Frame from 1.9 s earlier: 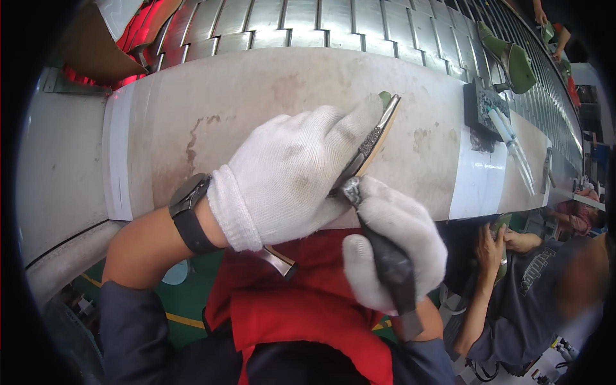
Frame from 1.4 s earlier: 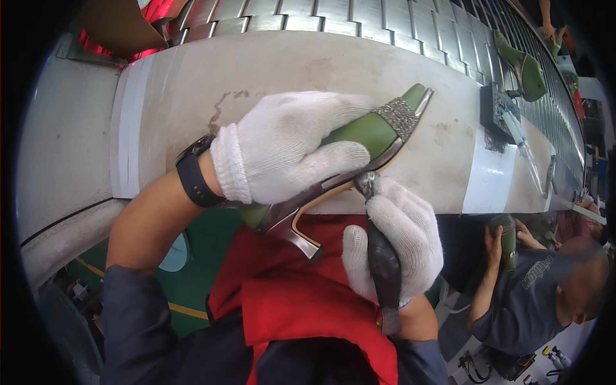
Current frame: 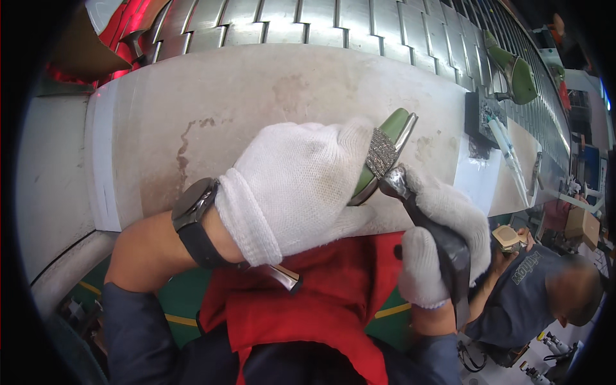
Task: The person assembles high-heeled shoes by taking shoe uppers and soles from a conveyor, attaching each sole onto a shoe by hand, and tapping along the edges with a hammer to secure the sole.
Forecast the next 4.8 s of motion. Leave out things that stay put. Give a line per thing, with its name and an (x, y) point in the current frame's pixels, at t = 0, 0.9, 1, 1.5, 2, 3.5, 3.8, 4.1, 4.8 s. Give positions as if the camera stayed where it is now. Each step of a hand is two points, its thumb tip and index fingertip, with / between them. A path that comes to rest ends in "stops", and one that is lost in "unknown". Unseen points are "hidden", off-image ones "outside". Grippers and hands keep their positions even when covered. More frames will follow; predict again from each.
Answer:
silver high-heeled shoe on green last: (364, 181) (353, 176) (348, 179) (340, 170) (448, 257) (264, 191) (259, 193) (261, 189) (267, 183)
dark cobbler's hammer: (443, 243) (441, 235) (441, 224) (460, 136) (461, 193) (398, 321) (408, 284) (423, 289) (366, 351)
left hand: (357, 198)/(363, 144) (360, 194)/(352, 140) (362, 196)/(352, 137) (350, 191)/(346, 121) (437, 280)/(566, 171) (299, 247)/(302, 231) (298, 236)/(299, 238) (294, 236)/(300, 232) (313, 249)/(295, 234)
right hand: (402, 227)/(426, 195) (395, 225)/(407, 189) (398, 217)/(409, 177) (452, 109)/(429, 98) (433, 162)/(422, 152) (365, 321)/(366, 291) (377, 286)/(379, 255) (378, 304)/(379, 260) (323, 341)/(327, 332)

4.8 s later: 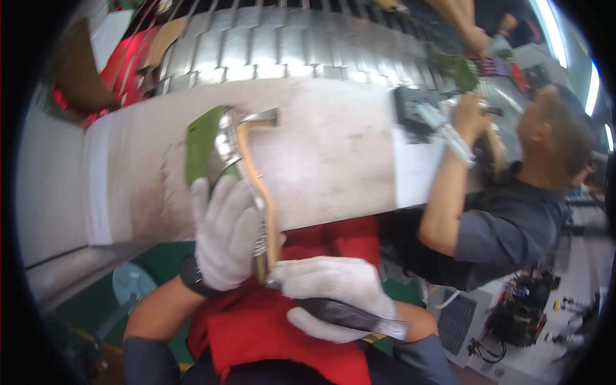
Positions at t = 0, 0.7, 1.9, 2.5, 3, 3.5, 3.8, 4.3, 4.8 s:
silver high-heeled shoe on green last: (237, 173) (228, 178) (248, 185) (239, 173) (241, 184) (246, 191) (238, 187) (228, 176) (232, 188)
dark cobbler's hammer: (335, 311) (330, 261) (336, 228) (352, 240) (335, 160) (296, 126) (301, 105) (296, 136) (270, 104)
left hand: (280, 234)/(255, 199) (256, 238)/(239, 205) (279, 228)/(273, 226) (267, 219)/(265, 214) (276, 230)/(269, 219) (281, 239)/(278, 229) (273, 229)/(271, 229) (248, 220)/(231, 119) (252, 207)/(232, 129)
right hand: (294, 307)/(291, 286) (294, 261)/(284, 228) (303, 249)/(304, 222) (312, 257)/(316, 218) (300, 189)/(299, 173) (276, 139)/(270, 132) (273, 130)/(267, 125) (297, 121)/(283, 124) (245, 121)/(259, 124)

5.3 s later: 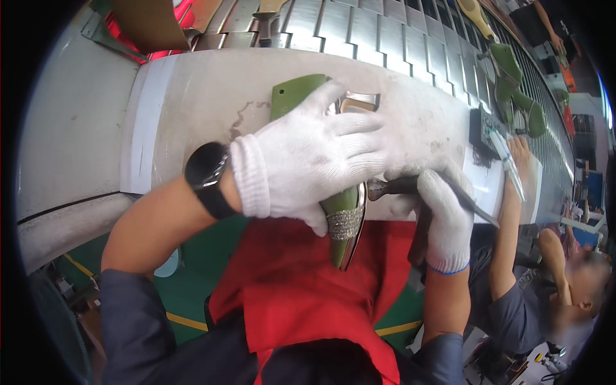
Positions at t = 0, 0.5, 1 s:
silver high-heeled shoe on green last: (339, 193) (327, 186) (324, 189)
dark cobbler's hammer: (424, 186) (436, 208) (461, 263)
left hand: (317, 209)/(384, 146) (307, 221)/(361, 165) (301, 218)/(359, 164)
right hand: (422, 173)/(409, 171) (411, 206)/(403, 177) (454, 276)/(448, 224)

